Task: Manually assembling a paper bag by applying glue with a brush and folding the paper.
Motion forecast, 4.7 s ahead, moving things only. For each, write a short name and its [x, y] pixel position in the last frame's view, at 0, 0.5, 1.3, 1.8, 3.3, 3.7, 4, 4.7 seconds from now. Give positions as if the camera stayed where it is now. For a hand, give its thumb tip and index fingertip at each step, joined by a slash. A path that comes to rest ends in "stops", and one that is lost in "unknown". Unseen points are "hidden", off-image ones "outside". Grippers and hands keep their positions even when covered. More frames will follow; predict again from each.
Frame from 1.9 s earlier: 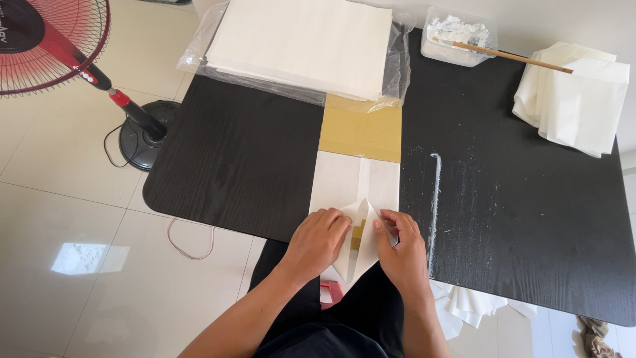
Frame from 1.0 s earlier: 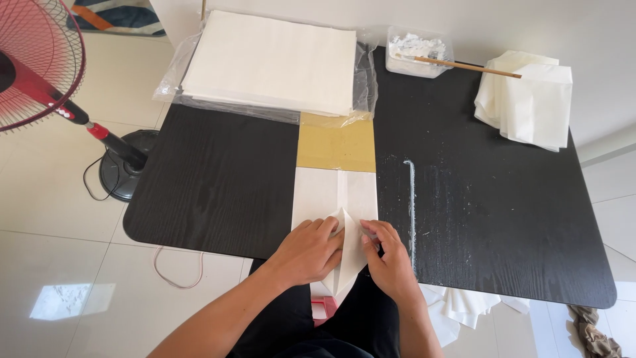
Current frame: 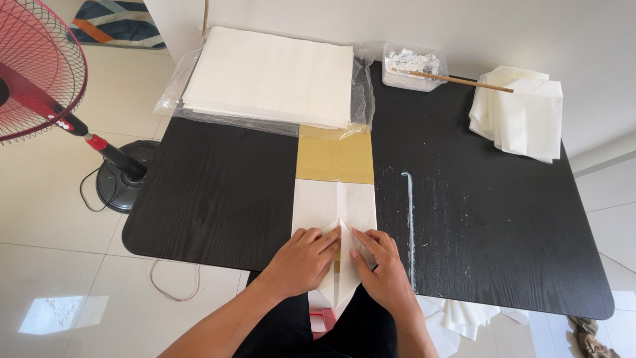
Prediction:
white paper bag: [336, 229] [334, 229] [334, 233] [335, 231] [337, 215] [338, 213] [337, 205] [338, 205]
yellow cardboard template: [336, 154] [336, 154] [336, 154] [335, 153] [338, 143] [339, 140] [338, 132] [338, 133]
left hand: [333, 258]/[340, 244] [331, 262]/[336, 244] [333, 264]/[334, 239] [333, 264]/[333, 223] [332, 259]/[327, 218] [330, 262]/[327, 223] [335, 264]/[328, 210] [324, 217]/[322, 194]
right hand: [354, 253]/[353, 231] [350, 255]/[348, 229] [347, 255]/[343, 229] [342, 252]/[340, 228] [347, 231]/[340, 212] [349, 265]/[354, 237] [335, 268]/[355, 223] [356, 219]/[359, 202]

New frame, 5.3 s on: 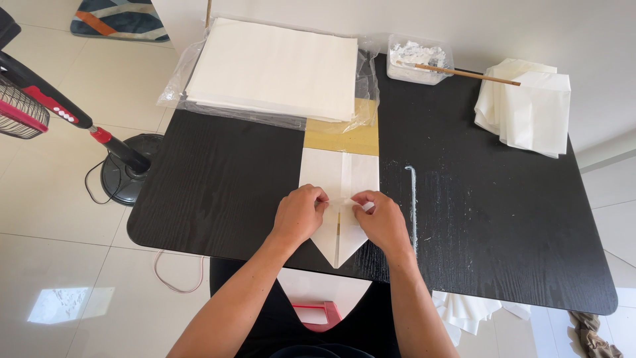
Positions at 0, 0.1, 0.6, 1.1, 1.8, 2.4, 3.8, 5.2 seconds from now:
white paper bag: [340, 200] [339, 200] [338, 201] [338, 201] [337, 226] [337, 229] [339, 220] hidden
yellow cardboard template: [341, 127] [341, 127] [341, 127] [339, 129] [338, 150] [339, 152] [341, 145] [341, 141]
left hand: [321, 206]/[324, 202] [321, 207]/[325, 205] [323, 219]/[326, 221] [328, 246]/[336, 226] [322, 280]/[334, 255] [322, 282]/[341, 271] [339, 248]/[333, 239] unknown
right hand: [355, 209]/[353, 202] [357, 211]/[352, 206] [346, 226]/[345, 219] [346, 246]/[337, 231] [352, 288]/[340, 259] [353, 284]/[337, 270] [344, 252]/[351, 247] [468, 58]/[463, 66]

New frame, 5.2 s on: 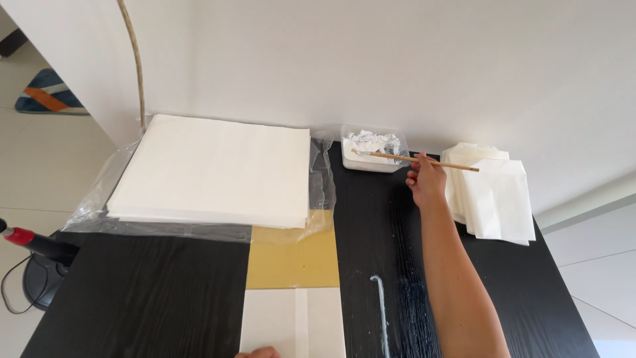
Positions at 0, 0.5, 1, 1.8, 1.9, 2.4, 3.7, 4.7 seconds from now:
white paper bag: hidden hidden [293, 327] outside outside outside outside outside
wooden glue brush: [417, 160] [420, 140] [472, 150] outside outside outside outside outside
right hand: [420, 151]/[416, 157] [420, 134]/[416, 139] [477, 135]/[464, 148] outside/[409, 351] outside outside outside outside

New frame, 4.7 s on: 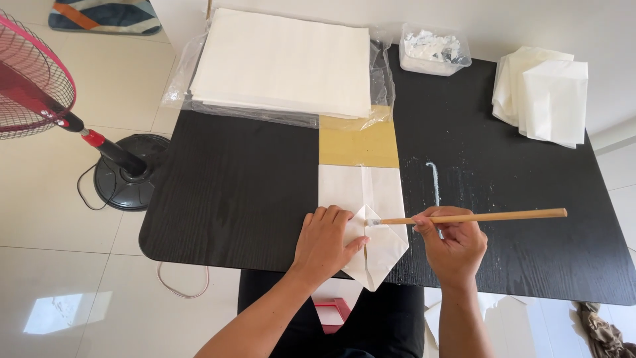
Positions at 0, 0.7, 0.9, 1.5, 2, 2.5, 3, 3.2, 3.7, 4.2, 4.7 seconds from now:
wooden glue brush: [464, 218] [478, 231] [465, 221] [465, 215] [451, 205] [469, 218] [481, 225] [466, 224] [472, 230] [482, 252] [475, 260]
right hand: [416, 215]/[432, 219] [428, 227]/[445, 228] [421, 222]/[435, 221] [418, 219]/[430, 216] [413, 206]/[425, 206] [424, 218]/[436, 219] [436, 221]/[446, 223] [427, 219]/[438, 222] [431, 224]/[442, 227] [447, 237]/[458, 244] [442, 245]/[454, 250]

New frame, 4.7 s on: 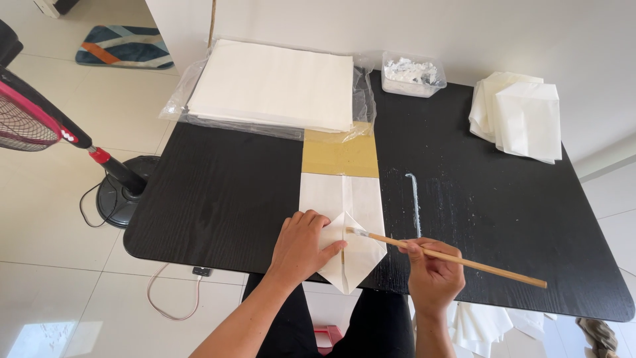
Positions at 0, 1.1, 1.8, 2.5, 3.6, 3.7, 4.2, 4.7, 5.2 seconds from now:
wooden glue brush: [444, 257] [466, 268] [450, 279] [387, 281] [431, 279] [432, 281] [446, 279] [440, 277] [450, 287]
right hand: [413, 243]/[425, 248] [435, 244]/[443, 252] [418, 255]/[429, 263] [368, 261]/[379, 268] [409, 255]/[419, 261] [414, 260]/[422, 266] [418, 255]/[423, 260] [411, 255]/[416, 258] [431, 263]/[434, 270]

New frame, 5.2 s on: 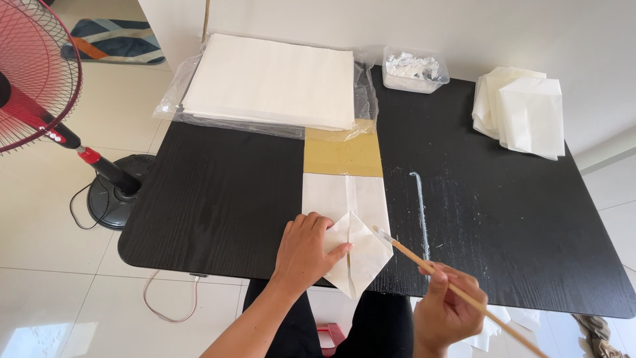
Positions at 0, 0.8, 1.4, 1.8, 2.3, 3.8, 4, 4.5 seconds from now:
wooden glue brush: [460, 293] [399, 300] [427, 286] [444, 303] [395, 303] [402, 301] [396, 300] [403, 300]
left hand: [350, 246]/[330, 226] [332, 249]/[332, 219] [341, 258]/[323, 202] [343, 258]/[336, 208] [343, 258]/[335, 208] [343, 257]/[332, 201] [343, 257]/[331, 201] [343, 257]/[326, 197]
right hand: [440, 268]/[443, 275] [366, 269]/[378, 274] [393, 262]/[401, 266] [423, 280]/[433, 285] [367, 274]/[380, 277] [382, 278]/[392, 278] [373, 279]/[382, 277] [386, 280]/[395, 280]

